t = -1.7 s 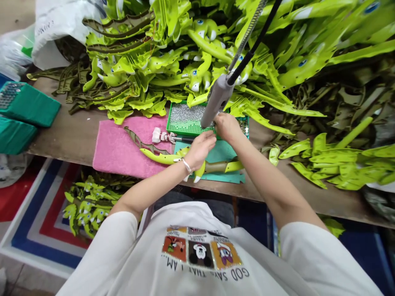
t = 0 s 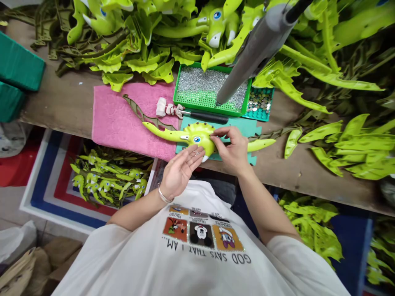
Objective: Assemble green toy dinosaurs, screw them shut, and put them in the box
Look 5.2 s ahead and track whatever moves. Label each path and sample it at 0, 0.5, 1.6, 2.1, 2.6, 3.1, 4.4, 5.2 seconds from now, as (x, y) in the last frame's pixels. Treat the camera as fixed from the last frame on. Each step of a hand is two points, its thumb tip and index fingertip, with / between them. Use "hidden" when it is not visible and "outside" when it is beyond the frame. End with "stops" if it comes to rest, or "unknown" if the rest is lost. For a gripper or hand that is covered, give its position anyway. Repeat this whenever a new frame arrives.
handful of small silver screws: (195, 154) (194, 152) (179, 151) (177, 151) (178, 153) (166, 147) (145, 142) hidden
left hand: (188, 151)/(197, 146) (187, 149)/(196, 144) (172, 147)/(181, 137) (168, 149)/(177, 139) (170, 150)/(177, 140) (157, 147)/(162, 136) (137, 143)/(140, 132) (187, 139)/(194, 130)
right hand: (214, 136)/(214, 136) (204, 149)/(204, 148) (187, 147)/(186, 145) (195, 155)/(197, 152) (190, 153)/(190, 151) (175, 137)/(173, 134) (148, 125)/(144, 120) (203, 142)/(209, 139)

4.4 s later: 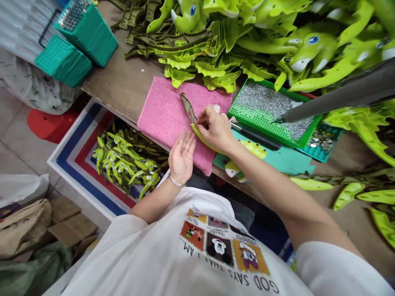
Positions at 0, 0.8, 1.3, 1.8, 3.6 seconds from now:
grey electric screwdriver: (349, 93) (349, 93) (349, 93) (349, 93) (234, 99)
left hand: (181, 140)/(185, 130) (246, 155)/(253, 147) (238, 149)/(232, 140) (201, 141)/(189, 133) unknown
right hand: (196, 125)/(195, 120) (258, 162)/(268, 162) (296, 184)/(305, 184) (291, 156)/(296, 150) (196, 109)/(204, 102)

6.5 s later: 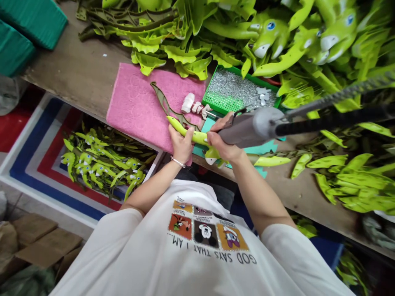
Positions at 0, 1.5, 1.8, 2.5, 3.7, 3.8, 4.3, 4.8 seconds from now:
green toy dinosaur bow with olive limbs: (214, 150) hidden hidden (226, 146) (214, 137) (218, 140) (205, 134) (201, 135)
grey electric screwdriver: (247, 130) outside (372, 185) hidden (253, 152) (374, 159) (322, 77) (284, 74)
right hand: (205, 133)/(213, 129) (327, 159)/(330, 156) (307, 162)/(307, 162) unknown

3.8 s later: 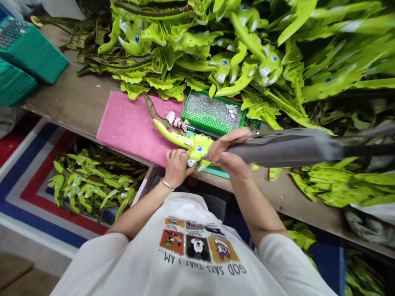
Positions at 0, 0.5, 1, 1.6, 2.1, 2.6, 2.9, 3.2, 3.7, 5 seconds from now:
green toy dinosaur bow with olive limbs: (199, 150) (183, 145) (183, 146) (183, 145) (181, 144) (181, 143) (177, 143) (167, 142) stops
grey electric screwdriver: (283, 149) (257, 97) (236, 96) (231, 95) (248, 138) (231, 148) (245, 130) (237, 94) (231, 92) (224, 123)
left hand: (193, 162)/(189, 155) (181, 162)/(180, 143) (194, 164)/(190, 130) (191, 160)/(193, 132) (191, 159)/(192, 130) (191, 155)/(192, 130) (185, 158)/(187, 129) (174, 157)/(176, 127) (199, 161)/(189, 137) (197, 157)/(190, 137)
right hand: (221, 155)/(225, 140) (227, 98)/(229, 99) (211, 96)/(215, 96) (206, 95)/(213, 96) (204, 144)/(209, 136) (191, 152)/(197, 149) (201, 141)/(204, 129) (209, 95)/(216, 93) (204, 96)/(210, 98) (193, 139)/(198, 133)

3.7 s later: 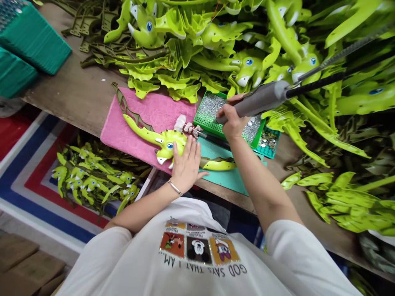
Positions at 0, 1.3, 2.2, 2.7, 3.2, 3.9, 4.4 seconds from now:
green toy dinosaur bow with olive limbs: (173, 147) (174, 146) (174, 147) (173, 146) (173, 147) (173, 146) (149, 166)
grey electric screwdriver: (257, 100) (247, 140) (240, 97) (328, 160) (303, 177) (343, 146) (329, 126)
left hand: (208, 170)/(200, 144) (206, 166)/(201, 144) (207, 167)/(200, 144) (213, 171)/(223, 158) (213, 169)/(223, 157) (183, 157)/(195, 135) (134, 167)/(135, 145)
right hand: (225, 102)/(229, 104) (208, 153)/(214, 146) (210, 100)/(216, 101) (265, 147)/(267, 141) (251, 163)/(255, 162) (280, 142)/(293, 135) (270, 128)/(296, 125)

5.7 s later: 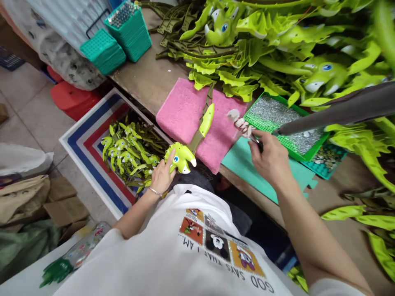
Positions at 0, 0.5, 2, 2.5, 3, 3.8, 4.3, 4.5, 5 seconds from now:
green toy dinosaur bow with olive limbs: (180, 159) (184, 158) (175, 159) (178, 134) (193, 118) (205, 132) (170, 138) (121, 146) (128, 174)
small hammer with cloth-wrapped head: (256, 139) (225, 159) (260, 146) (257, 150) stops
left hand: (173, 168)/(173, 152) (177, 169)/(177, 153) (174, 170)/(169, 149) (179, 153)/(180, 154) (184, 130)/(198, 134) (223, 151)/(214, 142) (185, 151)/(184, 155) (140, 146)/(139, 147) (135, 161)/(135, 163)
right hand: (249, 142)/(248, 132) (218, 162)/(208, 145) (253, 142)/(250, 131) (313, 136)/(304, 133) (306, 127)/(302, 132) (215, 147)/(220, 148) (196, 163)/(201, 147) (216, 161)/(216, 154) (223, 167)/(226, 164)

